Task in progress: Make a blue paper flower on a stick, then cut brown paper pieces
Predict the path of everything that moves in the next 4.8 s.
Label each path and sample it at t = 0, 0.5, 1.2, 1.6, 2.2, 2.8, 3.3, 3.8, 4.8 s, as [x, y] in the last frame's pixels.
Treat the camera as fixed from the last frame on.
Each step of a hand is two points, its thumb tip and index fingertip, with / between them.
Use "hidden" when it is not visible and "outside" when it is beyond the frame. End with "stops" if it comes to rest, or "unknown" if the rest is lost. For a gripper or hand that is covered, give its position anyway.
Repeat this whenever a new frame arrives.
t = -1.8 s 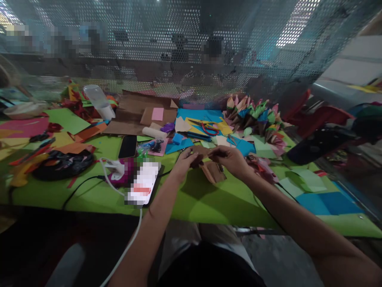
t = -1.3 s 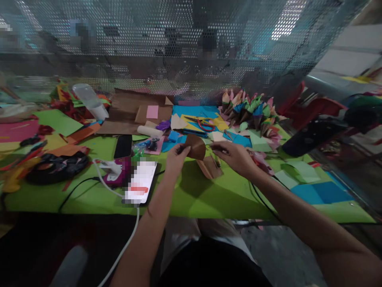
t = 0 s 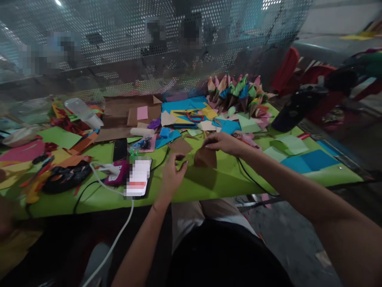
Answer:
brown paper piece with a curved edge: [205, 158] [201, 162] [199, 168] stops
yellow pencil: [209, 150] [209, 150] [209, 148] [208, 153] [211, 149] [224, 150] [226, 161] hidden hidden
left hand: [188, 162]/[186, 158] [204, 178]/[204, 164] [206, 181]/[204, 167] [202, 186]/[201, 172] stops
right hand: [205, 148]/[202, 149] [204, 144]/[198, 145] [211, 143]/[205, 145] [210, 147]/[205, 150] [214, 147]/[209, 149] [226, 151]/[214, 152] [225, 160]/[214, 162] [237, 182]/[220, 179] [268, 183]/[265, 196]

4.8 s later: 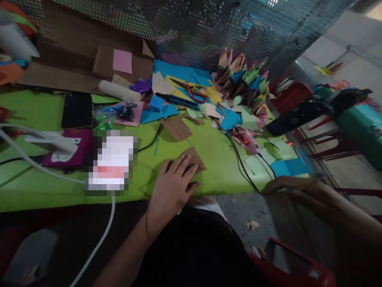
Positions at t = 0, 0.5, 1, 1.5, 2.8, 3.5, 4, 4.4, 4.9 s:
yellow pencil: hidden [224, 145] [218, 145] [219, 143] [215, 149] [216, 149] [217, 149] [230, 143] [219, 143]
left hand: [197, 182]/[198, 165] [196, 183]/[197, 166] [196, 184]/[197, 169] [189, 166]/[189, 161] [186, 161]/[187, 162] [189, 158]/[188, 160] [183, 161]/[185, 163] [158, 191]/[159, 192] [186, 178]/[189, 165]
right hand: [281, 189]/[265, 198] [211, 142]/[208, 145] [202, 144]/[209, 146] [209, 141]/[214, 145] [208, 146]/[212, 151] [208, 147]/[212, 151] [208, 147]/[212, 151] [215, 144]/[218, 142] [203, 143]/[210, 146]

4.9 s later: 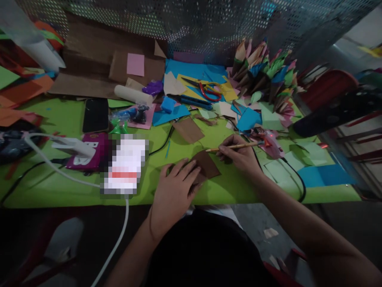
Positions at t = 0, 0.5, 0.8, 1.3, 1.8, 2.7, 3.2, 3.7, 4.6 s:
yellow pencil: [235, 147] [235, 148] [236, 148] [240, 152] [242, 155] [232, 148] [240, 155] [241, 157] [234, 151]
right hand: [217, 147]/[224, 148] [216, 147]/[224, 150] [218, 150]/[225, 151] [224, 156]/[230, 157] [227, 162]/[231, 163] [214, 149]/[221, 150] [223, 159]/[229, 161] [226, 163]/[230, 163] [215, 153]/[223, 155]

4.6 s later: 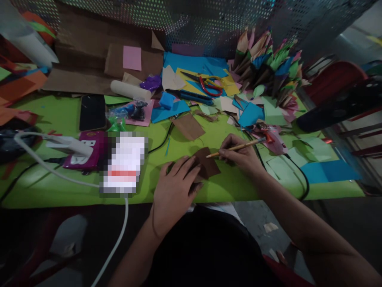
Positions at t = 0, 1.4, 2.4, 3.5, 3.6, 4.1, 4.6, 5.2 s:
yellow pencil: [235, 147] [232, 149] [231, 148] [234, 164] [235, 157] [230, 147] [235, 157] [237, 155]
left hand: [200, 182]/[201, 167] [200, 183]/[201, 167] [194, 180]/[201, 168] [193, 183]/[196, 174] stops
right hand: [216, 151]/[224, 152] [213, 152]/[221, 154] [213, 149]/[220, 149] [216, 169]/[221, 170] [216, 160]/[221, 161] [211, 149]/[218, 149] [214, 161]/[222, 162] [216, 158]/[222, 158]

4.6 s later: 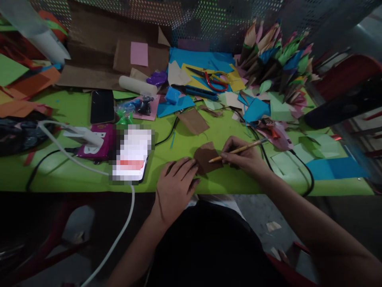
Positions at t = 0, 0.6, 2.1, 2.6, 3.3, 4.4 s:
yellow pencil: [238, 150] [240, 148] [235, 154] [228, 145] [233, 159] [226, 147]
left hand: [198, 178]/[199, 167] [197, 179]/[200, 167] [198, 178]/[200, 167] [198, 179]/[199, 168] [196, 180]/[199, 167] [194, 184]/[199, 177]
right hand: [218, 154]/[225, 156] [219, 150]/[226, 152] [215, 156]/[221, 158] [209, 146]/[216, 148] [212, 164]/[220, 165] [206, 149]/[215, 149]

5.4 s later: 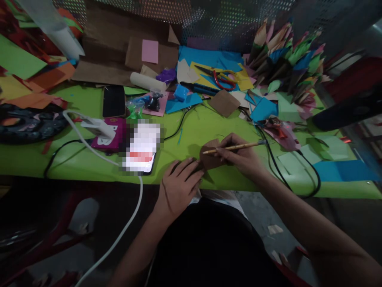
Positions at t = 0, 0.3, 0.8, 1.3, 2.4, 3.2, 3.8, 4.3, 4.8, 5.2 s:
yellow pencil: [233, 147] [231, 148] [233, 155] [236, 152] [241, 144] [248, 142] [233, 151] [238, 150] [250, 147] [251, 146]
left hand: [199, 179]/[204, 172] [199, 179]/[205, 172] [200, 179]/[202, 171] [199, 173]/[203, 161] [204, 175]/[205, 162] [204, 174]/[207, 163] [202, 177]/[204, 168] stops
right hand: [215, 148]/[221, 150] [212, 149]/[219, 151] [212, 159]/[220, 160] [219, 154]/[225, 156] [222, 141]/[228, 145] [230, 137]/[235, 142] [213, 152]/[218, 154] [219, 148]/[224, 152] [231, 143]/[236, 147] [232, 142]/[236, 146]

